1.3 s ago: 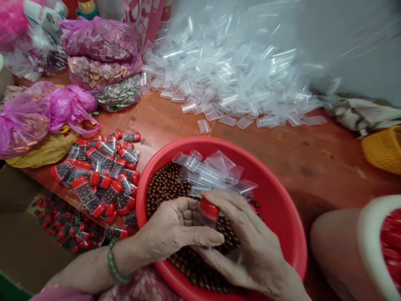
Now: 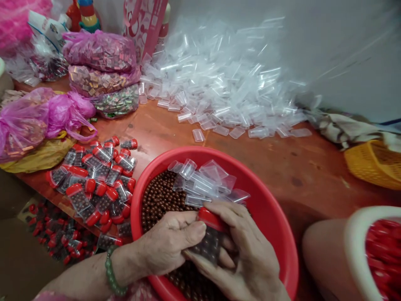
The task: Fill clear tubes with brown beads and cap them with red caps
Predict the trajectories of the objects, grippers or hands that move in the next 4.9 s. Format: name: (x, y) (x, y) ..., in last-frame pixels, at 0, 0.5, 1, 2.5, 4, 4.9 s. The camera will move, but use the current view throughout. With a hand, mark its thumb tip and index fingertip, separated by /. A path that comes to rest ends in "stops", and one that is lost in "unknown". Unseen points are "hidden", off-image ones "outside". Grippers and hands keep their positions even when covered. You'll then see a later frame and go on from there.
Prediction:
red-capped tube of brown beads: (208, 234) (204, 212) (202, 222) (197, 245) hidden hidden
left hand: (208, 224)/(233, 244) (223, 232)/(215, 208) (204, 235)/(203, 213) (193, 244)/(192, 224) (180, 181)/(178, 182) (165, 189)/(166, 193)
right hand: (192, 240)/(203, 207) (205, 256)/(209, 194) (222, 174)/(167, 194) (196, 226)/(173, 200) (218, 206)/(210, 189) (282, 239)/(268, 223)

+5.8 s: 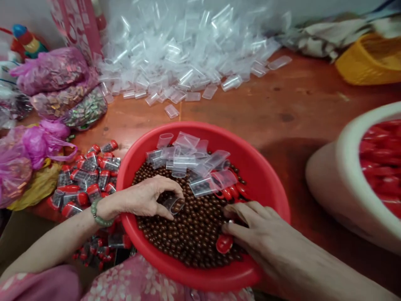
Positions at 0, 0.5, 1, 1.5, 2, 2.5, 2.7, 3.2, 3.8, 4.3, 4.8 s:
clear plastic tube: (174, 203) (171, 206) (167, 202) (161, 203) (158, 199) (158, 198) (154, 197) (164, 202) (170, 202) (169, 202) (167, 204)
red flip-top cap: (225, 241) (237, 204) (196, 190) (169, 204) (176, 202) (175, 196) (172, 182) (170, 184) (176, 198) (175, 184) (167, 192)
left hand: (173, 221)/(181, 203) (175, 235)/(182, 206) (168, 214)/(179, 201) (163, 207)/(171, 207) (158, 203)/(169, 197) (160, 203)/(170, 198) (163, 204)/(164, 198) (184, 208)/(166, 205) (180, 207)/(171, 202) (184, 212)/(177, 202) (186, 215)/(176, 207)
right hand: (231, 235)/(221, 235) (226, 212)/(219, 203) (187, 198)/(178, 193) (164, 203)/(166, 196) (170, 203)/(178, 204) (172, 200)/(178, 196) (169, 179)/(172, 169) (166, 172)/(173, 165) (172, 201)/(161, 193) (178, 188)/(171, 173) (167, 197)/(159, 195)

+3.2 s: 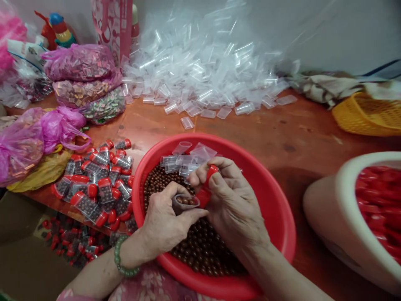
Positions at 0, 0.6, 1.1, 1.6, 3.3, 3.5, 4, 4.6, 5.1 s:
clear plastic tube: (185, 204) (190, 206) (189, 206) (188, 208) hidden (80, 186) (93, 214) stops
red flip-top cap: (208, 184) (203, 202) (210, 188) (195, 196) (108, 197) (92, 188) (104, 220) stops
clear plastic tube: hidden hidden hidden hidden hidden (211, 197) (193, 193) (197, 208) (201, 224)
left hand: (209, 211)/(190, 206) (205, 210)/(195, 204) (212, 214)/(203, 204) (218, 216)/(203, 209) (109, 187)/(122, 195) (94, 182)/(93, 170) (157, 194)/(163, 189) (178, 218)/(179, 210) (196, 217)/(193, 218)
right hand: (209, 171)/(210, 167) (202, 202)/(188, 193) (214, 190)/(219, 172) (196, 198)/(193, 193) (195, 211)/(186, 196) (216, 202)/(205, 193) (185, 195)/(183, 181) (184, 216)/(190, 217) (178, 202)/(188, 213)

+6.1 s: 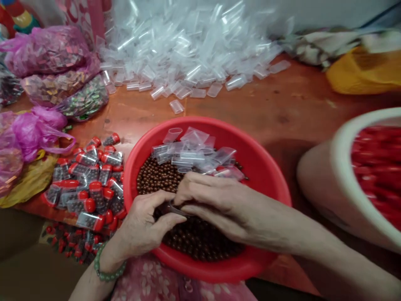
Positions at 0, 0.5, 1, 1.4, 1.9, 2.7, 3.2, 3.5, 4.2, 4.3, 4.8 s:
clear plastic tube: (175, 211) (155, 191) (178, 206) (173, 208) (166, 203) (186, 226) (176, 208) (181, 215) (176, 210) (175, 209) (172, 206)
red flip-top cap: hidden hidden (244, 204) (209, 201) (190, 202) (202, 199) (216, 186) (217, 188) (184, 195) (183, 195) (179, 193)
left hand: (184, 215)/(185, 206) (168, 192)/(167, 184) (199, 216)/(192, 207) (193, 217)/(190, 206) (188, 206)/(178, 203) (196, 218)/(205, 197) (192, 219)/(198, 197) (200, 232)/(205, 212) (196, 217)/(190, 219) (192, 214)/(188, 219) (180, 207)/(183, 220)
right hand: (183, 204)/(176, 212) (237, 204)/(240, 206) (245, 211)/(235, 198) (222, 217)/(209, 202) (195, 222)/(187, 207) (201, 197)/(191, 185) (215, 188)/(201, 182) (218, 191)/(211, 177) (183, 203)/(182, 200) (180, 209)/(180, 197) (168, 215)/(165, 188)

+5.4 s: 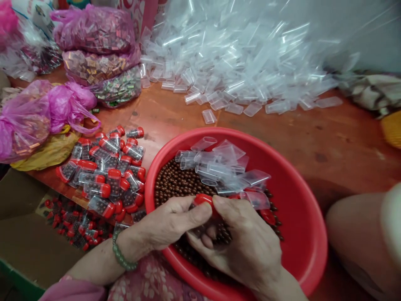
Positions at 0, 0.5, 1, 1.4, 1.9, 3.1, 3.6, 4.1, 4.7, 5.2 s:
clear plastic tube: (204, 219) (177, 226) (82, 169) (92, 171) stops
red flip-top cap: (204, 201) (177, 213) (91, 163) (103, 164) stops
clear plastic tube: (255, 199) (255, 199) (255, 200) (215, 202) hidden (195, 200) (193, 203) (204, 204) stops
red flip-top cap: hidden hidden hidden hidden hidden hidden hidden (248, 200) (257, 198) (250, 223)
left hand: (215, 205)/(212, 230) (184, 207)/(189, 210) (100, 170)/(95, 160) (178, 188)/(187, 179) (179, 187)/(188, 177) (209, 209)/(214, 199) (206, 213)/(215, 209) (219, 217)/(228, 217) (222, 215)/(222, 210) (222, 209)/(218, 201)
right hand: (190, 222)/(208, 193) (189, 227)/(185, 214) (255, 204)/(245, 189) (225, 205)/(210, 197) (187, 211)/(175, 209) (217, 228)/(227, 225) (206, 209)/(220, 214) (238, 229)/(234, 230) (256, 208)/(251, 204) (256, 238)/(261, 236)

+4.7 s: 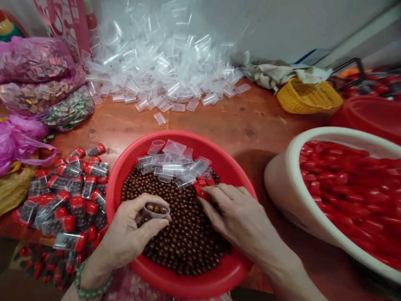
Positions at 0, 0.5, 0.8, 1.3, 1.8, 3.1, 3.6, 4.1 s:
clear plastic tube: (155, 212) (155, 210) (164, 219) (159, 216) (148, 213) (140, 224) (136, 218) (136, 214)
red flip-top cap: (201, 190) (189, 220) (184, 229) (175, 222) (167, 221) (153, 189) (139, 186) (131, 192)
left hand: (168, 219)/(170, 213) (168, 214)/(168, 205) (178, 224)/(180, 216) (174, 220)/(177, 212) (166, 217)/(172, 207) (150, 262)/(165, 214) (142, 247)/(161, 208) (144, 228)/(162, 213)
right hand: (203, 198)/(201, 196) (200, 230)/(198, 229) (192, 234)/(185, 213) (177, 229)/(174, 223) (174, 228)/(164, 224) (158, 188)/(162, 181) (142, 186)/(144, 181) (135, 193)/(138, 187)

